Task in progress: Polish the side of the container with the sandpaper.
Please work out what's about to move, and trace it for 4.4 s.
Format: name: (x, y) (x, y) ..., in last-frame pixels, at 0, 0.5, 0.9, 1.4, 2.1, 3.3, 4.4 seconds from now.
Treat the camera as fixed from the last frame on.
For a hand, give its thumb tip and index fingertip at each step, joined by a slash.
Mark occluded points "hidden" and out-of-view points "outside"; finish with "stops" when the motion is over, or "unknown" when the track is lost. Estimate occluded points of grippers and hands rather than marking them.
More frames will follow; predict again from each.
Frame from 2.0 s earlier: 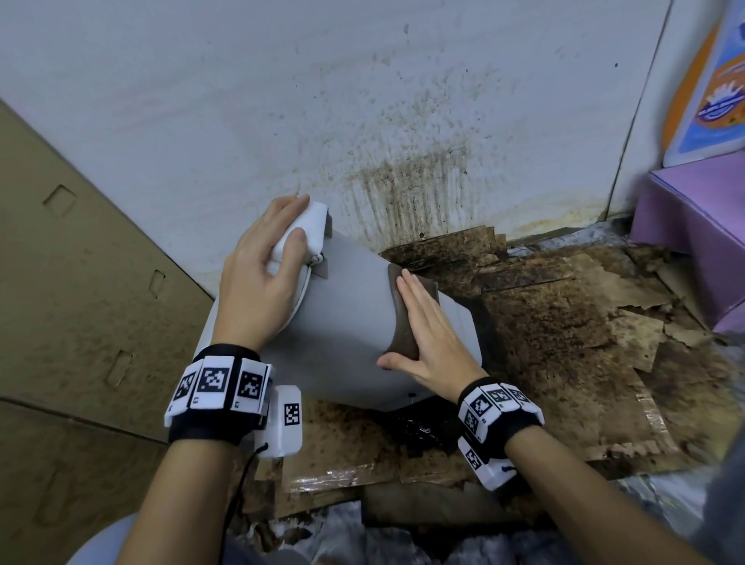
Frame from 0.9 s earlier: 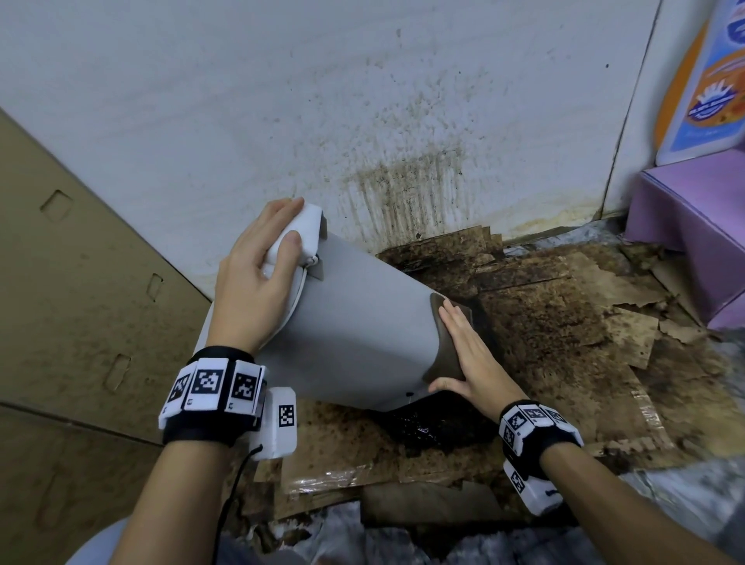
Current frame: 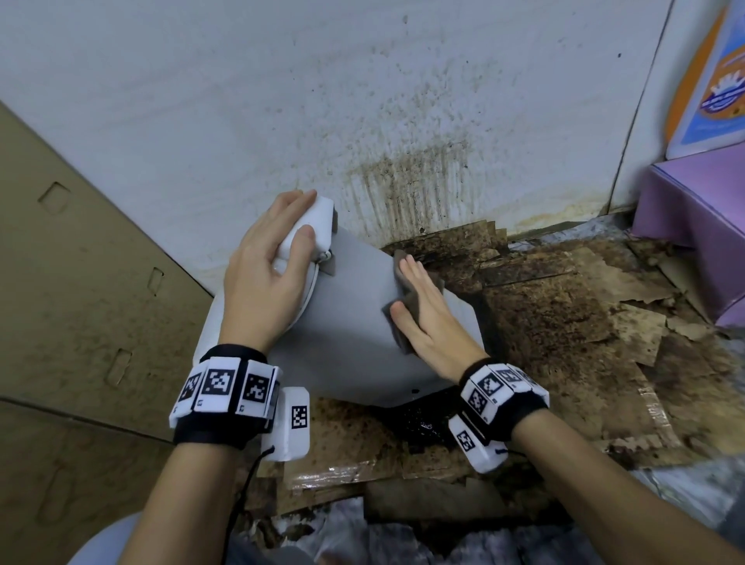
dark brown sandpaper: (405, 301) (357, 288) (396, 306) (433, 325) (443, 332) (435, 322) (443, 321)
right hand: (393, 300)/(404, 260) (357, 263)/(363, 234) (393, 301)/(403, 264) (417, 343)/(432, 290) (424, 375)/(442, 296) (434, 305)/(425, 277) (444, 311)/(448, 284)

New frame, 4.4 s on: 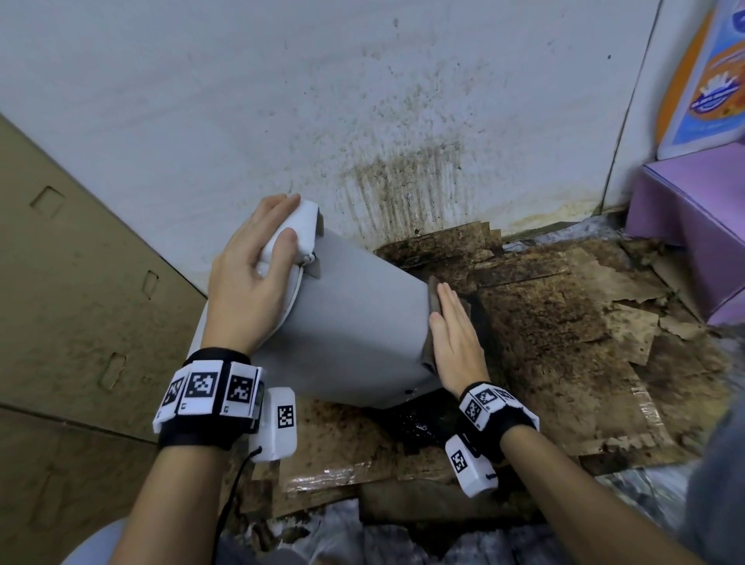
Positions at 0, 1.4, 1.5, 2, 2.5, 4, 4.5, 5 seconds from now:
grey bin with white lid: (331, 315) (331, 314) (329, 314) (332, 312) (335, 313) (358, 307) (398, 316) (415, 322)
dark brown sandpaper: (435, 323) (442, 330) (440, 329) (362, 288) (418, 312) (427, 253) (516, 269) (550, 290)
left hand: (282, 231)/(296, 198) (280, 234)/(295, 201) (280, 235)/(294, 202) (290, 231)/(304, 200) (285, 231)/(299, 199) (291, 205)/(304, 178) (282, 286)/(278, 293) (315, 269)/(284, 277)
right hand: (437, 313)/(440, 285) (449, 318)/(448, 292) (445, 319)/(446, 291) (354, 281)/(363, 245) (414, 309)/(427, 277) (422, 201)/(424, 170) (502, 209)/(505, 189) (516, 239)/(536, 213)

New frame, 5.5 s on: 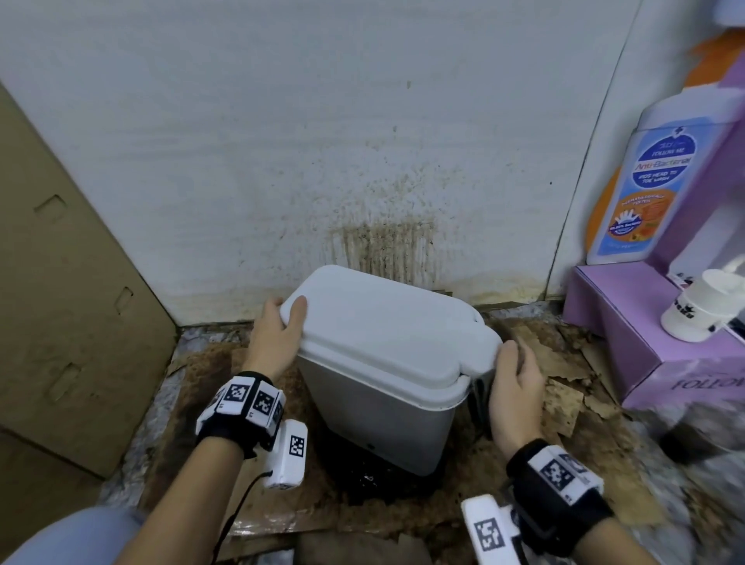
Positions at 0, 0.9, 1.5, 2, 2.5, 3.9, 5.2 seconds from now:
grey bin with white lid: (388, 363) (388, 361) (383, 351) (384, 351) (377, 358) (330, 362) (311, 364)
dark brown sandpaper: (482, 396) (499, 350) (459, 399) (427, 427) (434, 412) (372, 373) (329, 382)
left hand: (301, 294)/(288, 304) (380, 345)/(334, 341) (347, 332)/(334, 311) (341, 319)/(339, 297) (334, 321)/(336, 301) (326, 341)/(319, 304) (301, 341)/(275, 303)
right hand: (508, 343)/(503, 333) (453, 305)/(446, 295) (431, 333)/(454, 314) (445, 350)/(456, 330) (441, 340)/(441, 322) (390, 344)/(383, 323) (330, 384)/(334, 350)

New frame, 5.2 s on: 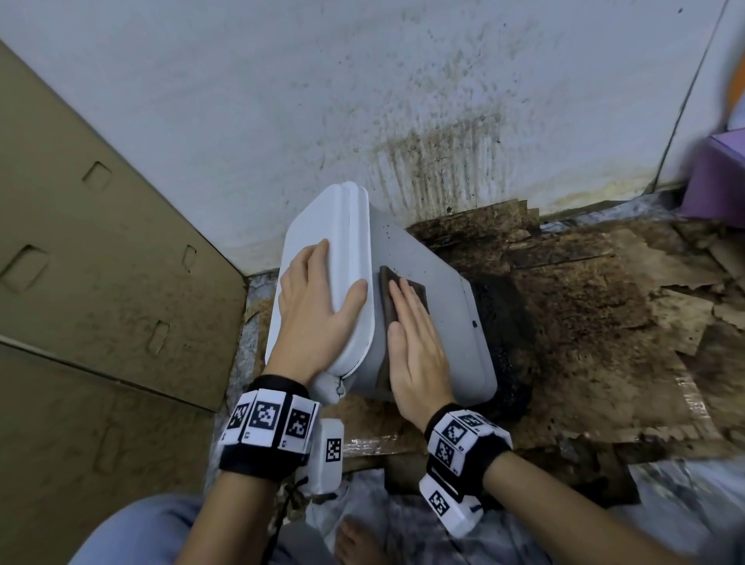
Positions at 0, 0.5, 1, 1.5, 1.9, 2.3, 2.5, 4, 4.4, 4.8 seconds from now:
dark brown sandpaper: (396, 320) (444, 334) (406, 312) (465, 350) (467, 352) (412, 325) (401, 323) (397, 327) (428, 340) (460, 349)
right hand: (398, 323)/(396, 285) (447, 332)/(442, 302) (406, 318)/(403, 280) (465, 345)/(465, 319) (466, 343)/(471, 320) (405, 327)/(401, 289) (395, 334)/(393, 294) (392, 334)/(393, 288) (431, 347)/(425, 312) (460, 347)/(460, 320)

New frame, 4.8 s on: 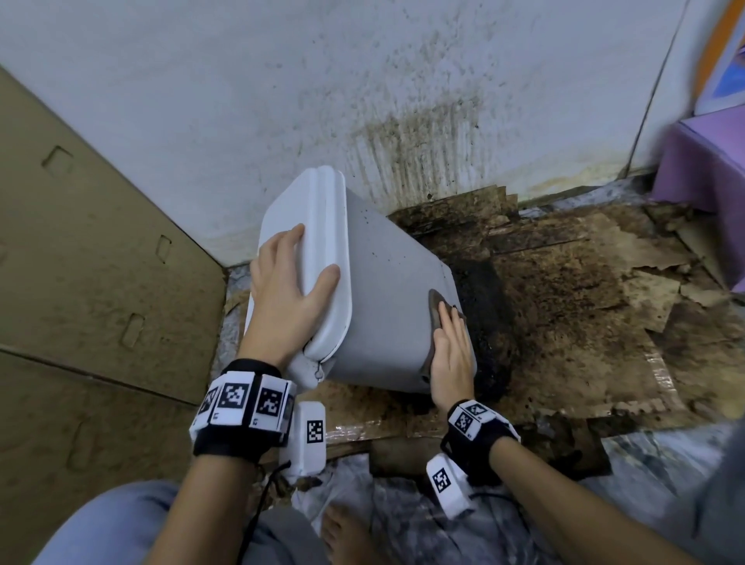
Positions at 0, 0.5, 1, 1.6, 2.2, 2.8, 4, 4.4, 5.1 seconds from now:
grey bin with white lid: (355, 287) (354, 288) (352, 288) (344, 284) (348, 281) (345, 278) (343, 282) (340, 285) (351, 278)
dark brown sandpaper: (440, 332) (439, 330) (358, 305) (360, 273) (372, 239) (427, 277) (366, 261) (392, 259) (425, 278)
left hand: (329, 266)/(301, 226) (323, 269)/(296, 230) (324, 267)/(297, 227) (316, 266)/(291, 226) (322, 267)/(298, 221) (317, 270)/(295, 225) (316, 273)/(292, 230) (311, 273)/(287, 231) (323, 270)/(301, 225)
right hand: (440, 329)/(440, 303) (433, 325)/(438, 300) (351, 316)/(350, 262) (351, 268)/(352, 232) (363, 237)/(367, 204) (422, 268)/(423, 252) (351, 260)/(355, 226) (389, 257)/(387, 247) (417, 257)/(429, 247)

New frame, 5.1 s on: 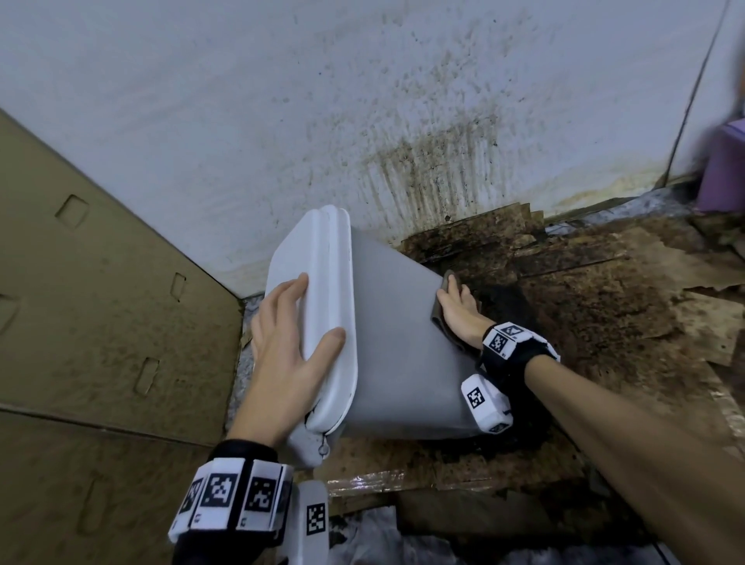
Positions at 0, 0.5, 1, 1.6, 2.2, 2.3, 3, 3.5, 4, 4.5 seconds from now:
dark brown sandpaper: (448, 312) (389, 320) (431, 355) (463, 369) (384, 361) (393, 362) (462, 367) (400, 355) (445, 326) (462, 327)
right hand: (438, 290)/(451, 277) (372, 320)/(380, 286) (426, 363)/(423, 323) (460, 360)/(467, 337) (387, 372)/(377, 323) (393, 374)/(386, 326) (458, 373)/(455, 339) (392, 359)/(391, 314) (430, 317)/(439, 292) (450, 312)/(462, 294)

